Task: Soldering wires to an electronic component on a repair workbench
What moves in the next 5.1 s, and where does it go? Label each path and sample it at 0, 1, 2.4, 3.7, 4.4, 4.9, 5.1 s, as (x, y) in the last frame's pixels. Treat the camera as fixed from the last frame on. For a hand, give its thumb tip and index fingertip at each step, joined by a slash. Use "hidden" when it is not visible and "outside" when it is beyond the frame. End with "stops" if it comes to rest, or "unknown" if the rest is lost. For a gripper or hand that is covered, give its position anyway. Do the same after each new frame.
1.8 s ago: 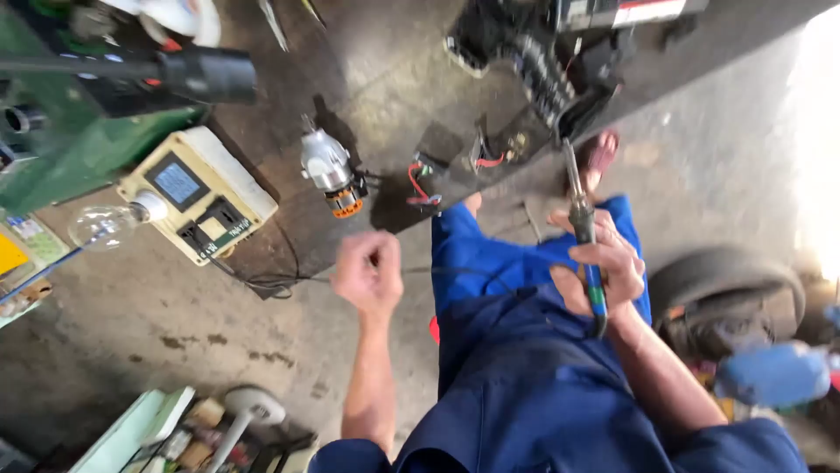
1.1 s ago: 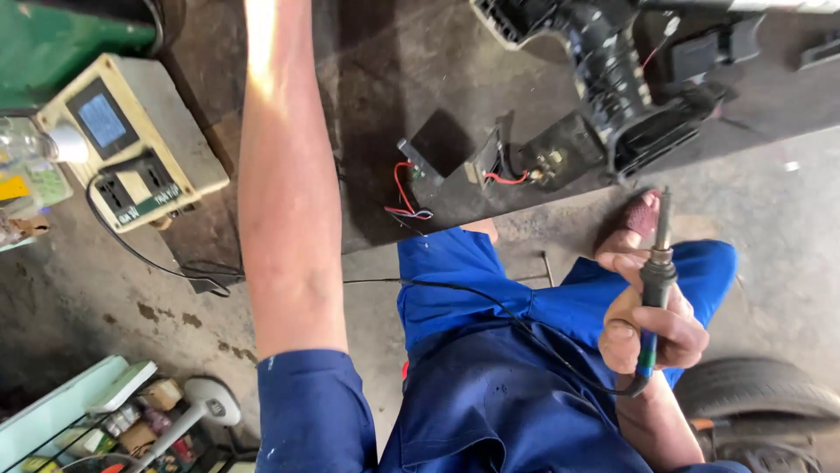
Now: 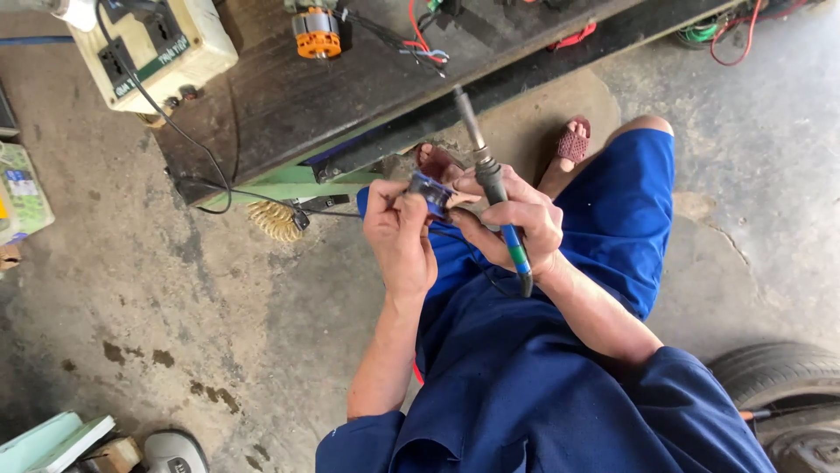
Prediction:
blue-handled soldering iron: (496, 194) outside outside (527, 104) (521, 102) stops
blue spool of solder wire: (432, 197) (341, 97) (412, 89) (411, 83) (409, 82) (412, 76) (412, 75)
black circuit module with wires: (440, 4) (440, 4) (451, 28) (438, 25) stops
left hand: (410, 192)/(408, 199) (361, 78)/(360, 85) (435, 59)/(426, 81) (433, 56)/(423, 80) (435, 65)/(420, 87) (440, 65)/(424, 90) (442, 64)/(425, 87)
right hand: (449, 215)/(485, 215) (481, 12)/(517, 10) (516, 8)/(543, 15) (514, 102)/(532, 98) (505, 104)/(526, 95) stops

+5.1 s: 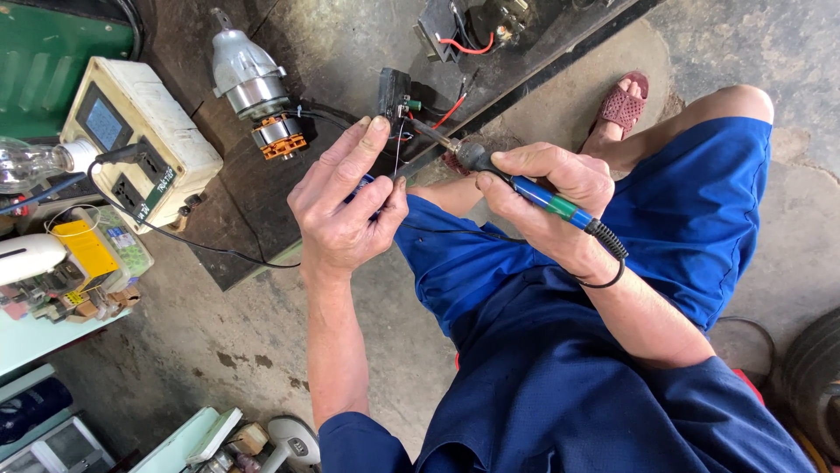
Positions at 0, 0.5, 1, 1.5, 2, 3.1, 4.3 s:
left hand: (394, 170)/(385, 192) (397, 167)/(386, 190) (398, 169)/(392, 185) (400, 168)/(396, 183) (403, 169)/(396, 185) (404, 169)/(398, 182) (408, 165)/(400, 178)

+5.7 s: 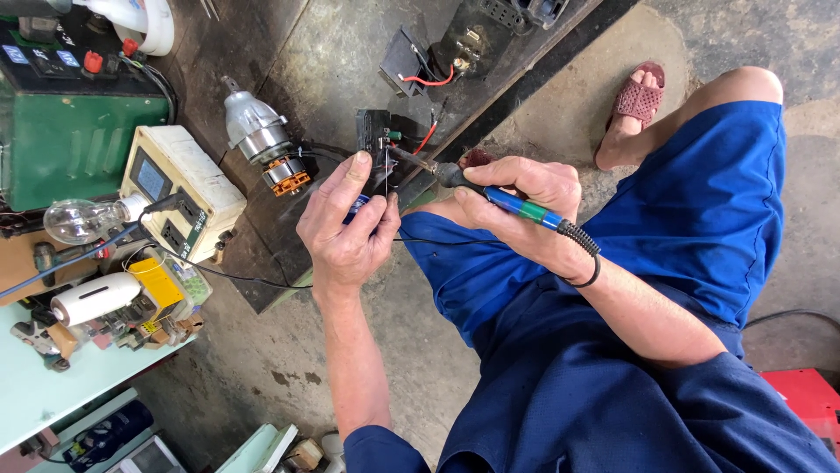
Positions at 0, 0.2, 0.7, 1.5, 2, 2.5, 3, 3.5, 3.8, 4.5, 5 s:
blue-handled soldering iron: (474, 187) (474, 187) (482, 181) (472, 180) (472, 179) (475, 177) (474, 177) (482, 175) (477, 178) (494, 170) (485, 168)
blue spool of solder wire: (360, 206) (359, 206) (356, 204) (359, 199) (361, 197) (363, 195) (364, 193) (364, 191) (364, 190) (364, 189) (358, 182)
left hand: (389, 191)/(384, 202) (390, 190)/(384, 201) (388, 189)/(382, 198) (394, 182)/(385, 192) (393, 179)/(387, 191) (396, 178)/(388, 187) (397, 176)/(390, 185) (398, 176)/(389, 183) (399, 175)/(391, 183) (401, 173)/(393, 180) (392, 163)/(387, 175)
right hand: (467, 188)/(474, 170) (467, 188)/(474, 169) (471, 184)/(482, 165) (465, 178)/(472, 161) (466, 172)/(472, 156) (469, 177)/(475, 161) (468, 175)/(472, 160) (477, 176)/(483, 157) (467, 180)/(474, 163) (483, 166)/(494, 146) (479, 167)/(486, 150)

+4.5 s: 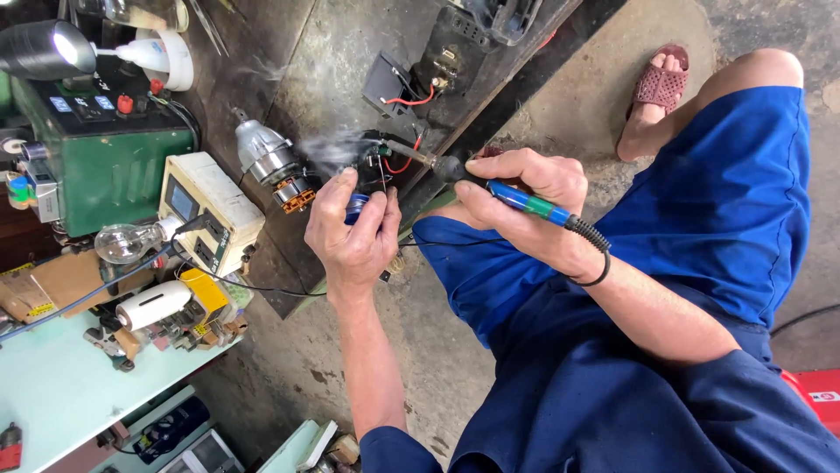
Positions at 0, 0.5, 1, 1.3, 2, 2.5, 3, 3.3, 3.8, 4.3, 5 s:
blue-handled soldering iron: (475, 181) (467, 180) (456, 179) (456, 180) (457, 179) (461, 176) (458, 177) (463, 176) (475, 173) (468, 178) (436, 165)
left hand: (391, 187)/(384, 195) (383, 179)/(380, 190) (385, 178)/(382, 189) (384, 177)/(381, 189) (384, 176)/(380, 190) (385, 175)/(381, 189) (385, 175)/(380, 191) (392, 175)/(385, 185) (387, 172)/(379, 187) (386, 171)/(375, 189) (377, 174)/(367, 190)
right hand: (464, 179)/(473, 159) (462, 179)/(466, 162) (446, 178)/(452, 160) (447, 177)/(451, 161) (449, 177)/(454, 160) (450, 174)/(457, 156) (448, 177)/(455, 158) (452, 174)/(459, 156) (462, 173)/(471, 154) (462, 170)/(465, 160) (410, 182)/(396, 179)

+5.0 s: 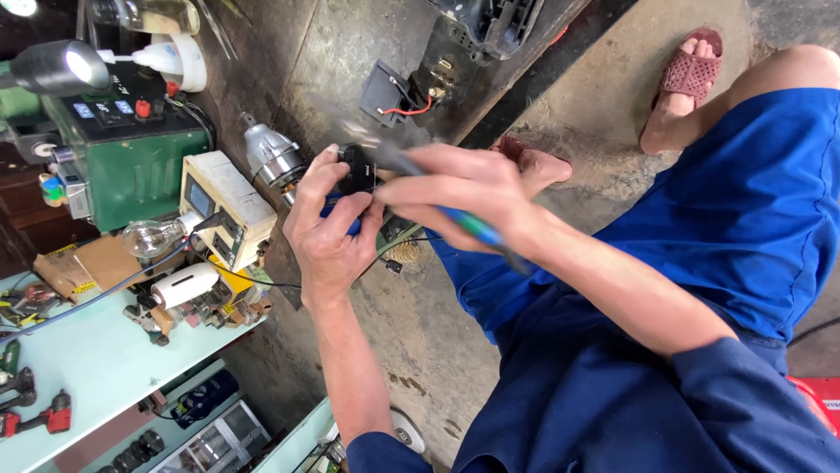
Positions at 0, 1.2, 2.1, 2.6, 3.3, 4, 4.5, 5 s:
blue-handled soldering iron: (427, 187) (356, 160) (355, 156) (450, 172) (464, 186) (460, 182) stops
blue spool of solder wire: (341, 214) (339, 226) (343, 214) (358, 202) stops
left hand: (375, 186)/(366, 201) (326, 208)/(332, 204) (366, 201)/(357, 195) (367, 185)/(368, 183) (373, 180)/(370, 180) (375, 179)/(372, 180) stops
right hand: (401, 203)/(386, 201) (356, 166)/(340, 186) (383, 167)/(334, 174) (433, 181)/(414, 176) (453, 188)/(458, 171) (451, 181)/(449, 171) stops

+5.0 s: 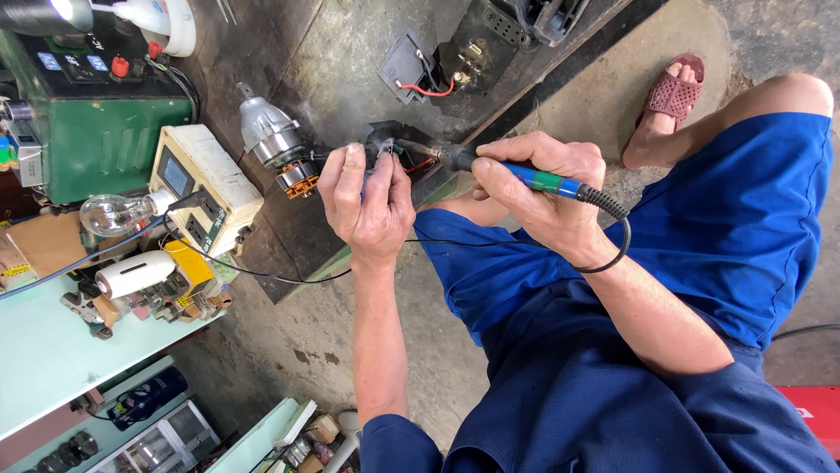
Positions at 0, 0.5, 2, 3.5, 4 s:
blue-handled soldering iron: (488, 166) (522, 161) (482, 186) (354, 137) (391, 133)
blue spool of solder wire: (369, 180) (367, 183) (364, 187) (346, 202) (270, 233)
black circuit module with wires: (383, 138) (385, 141) (381, 142) (375, 158) (367, 146)
left hand: (390, 153)/(386, 155) (386, 171)/(383, 168) (378, 175)/(380, 175) (355, 235)/(354, 240) (299, 249)/(279, 237)
right hand: (479, 162)/(478, 154) (515, 155)/(516, 149) (474, 178)/(471, 169) (354, 123)/(330, 145) (379, 129)/(353, 142)

